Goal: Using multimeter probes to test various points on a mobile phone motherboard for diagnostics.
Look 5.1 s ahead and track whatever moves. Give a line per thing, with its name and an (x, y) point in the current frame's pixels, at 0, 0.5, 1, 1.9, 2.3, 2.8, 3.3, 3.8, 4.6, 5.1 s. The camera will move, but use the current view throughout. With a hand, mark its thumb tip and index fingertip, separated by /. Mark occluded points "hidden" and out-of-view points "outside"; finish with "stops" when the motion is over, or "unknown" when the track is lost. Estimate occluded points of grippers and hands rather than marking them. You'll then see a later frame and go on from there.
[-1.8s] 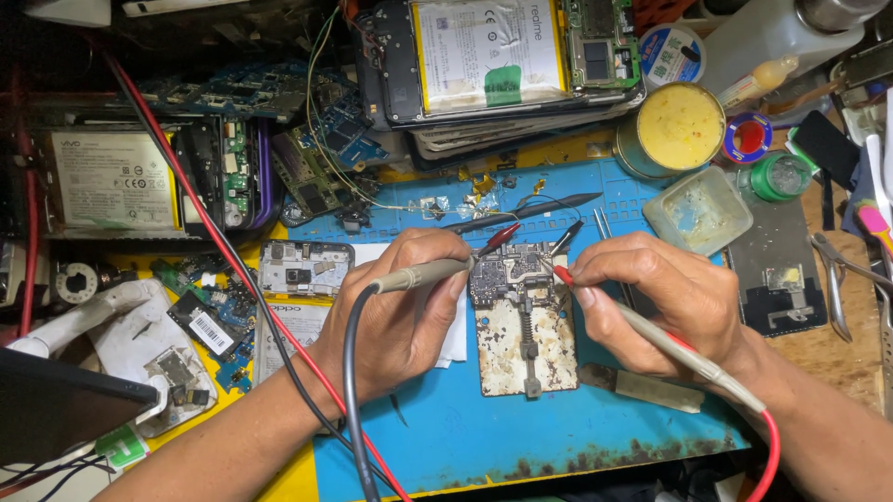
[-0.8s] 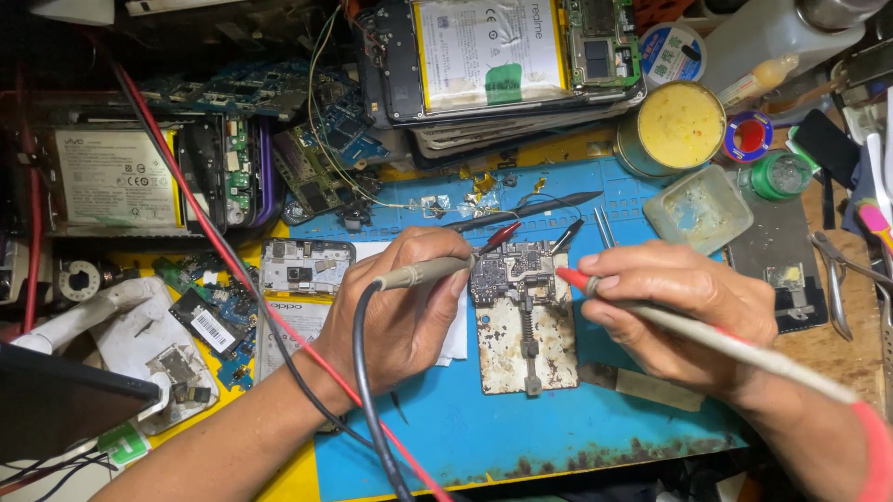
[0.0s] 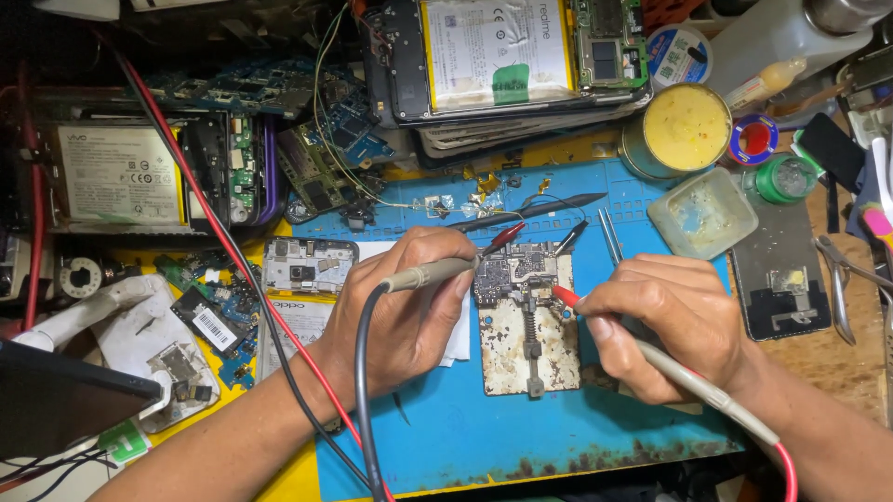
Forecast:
grey multimeter probe with red tip and red lead: (661, 361) (652, 353) (651, 354) (650, 353) (652, 354) (655, 356) (656, 357) (658, 353) (657, 352) (648, 345)
right hand: (600, 317)/(590, 310) (593, 314)/(583, 305) (593, 310)/(583, 305) (591, 312)/(583, 303) (590, 312)/(581, 304) (595, 314)/(585, 308) (594, 317)/(585, 309) (600, 306)/(587, 301) (600, 306)/(587, 299) (591, 300)/(581, 293)

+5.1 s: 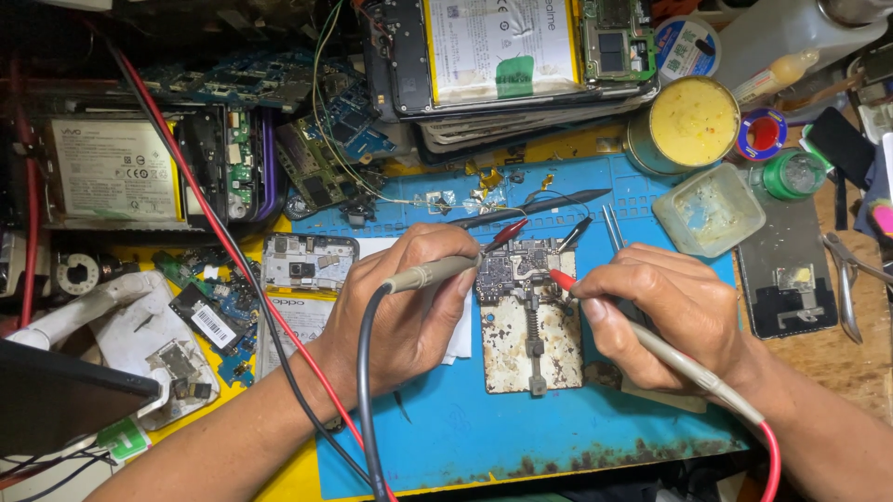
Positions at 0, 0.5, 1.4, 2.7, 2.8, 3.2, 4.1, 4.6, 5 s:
grey multimeter probe with black lead: (430, 272) (431, 271) (445, 294) (429, 287) (431, 286) (423, 284) stops
left hand: (465, 273)/(470, 255) (464, 273)/(472, 255) (491, 291)/(499, 265) (478, 280)/(482, 264) (476, 279)/(481, 263) (470, 276)/(475, 260) (464, 274)/(466, 256) stops

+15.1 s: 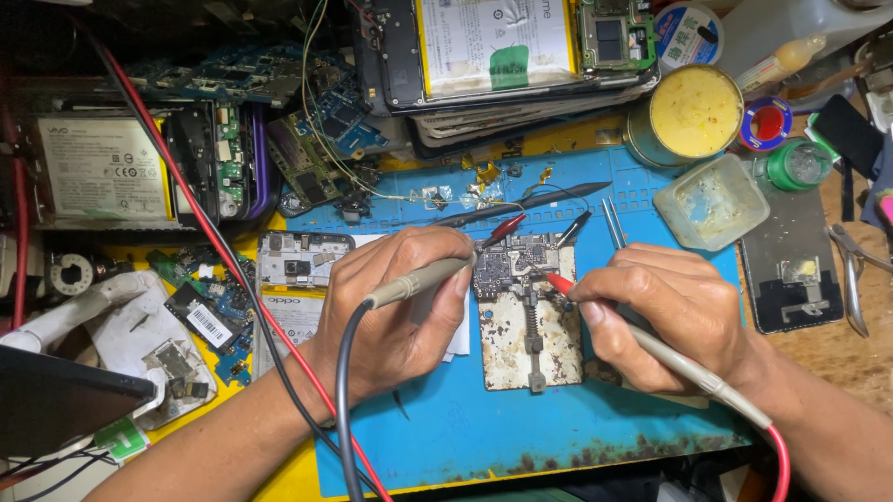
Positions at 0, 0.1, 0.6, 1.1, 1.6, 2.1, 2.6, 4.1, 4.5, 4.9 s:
right hand: (592, 304)/(581, 295) (592, 304)/(582, 295) (595, 303)/(584, 296) (597, 299)/(584, 293) (596, 299)/(584, 294) (597, 298)/(587, 291) (597, 295)/(587, 285) (610, 292)/(598, 284) stops

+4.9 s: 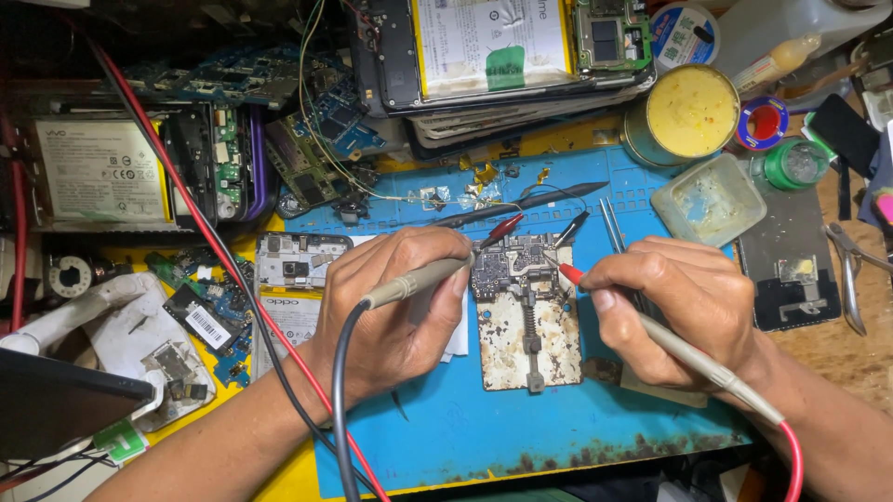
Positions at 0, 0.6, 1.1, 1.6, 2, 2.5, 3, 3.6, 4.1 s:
grey multimeter probe with red tip and red lead: (668, 340) (670, 343) (670, 340) (670, 340) (671, 342) (670, 342) (669, 341) (650, 348) (656, 344)
right hand: (605, 294)/(594, 283) (607, 292)/(596, 285) (606, 290)/(596, 283) (607, 290)/(596, 283) (607, 292)/(596, 286) (608, 297)/(596, 286) (607, 294)/(596, 283) (588, 306)/(575, 296) (594, 297)/(584, 291)

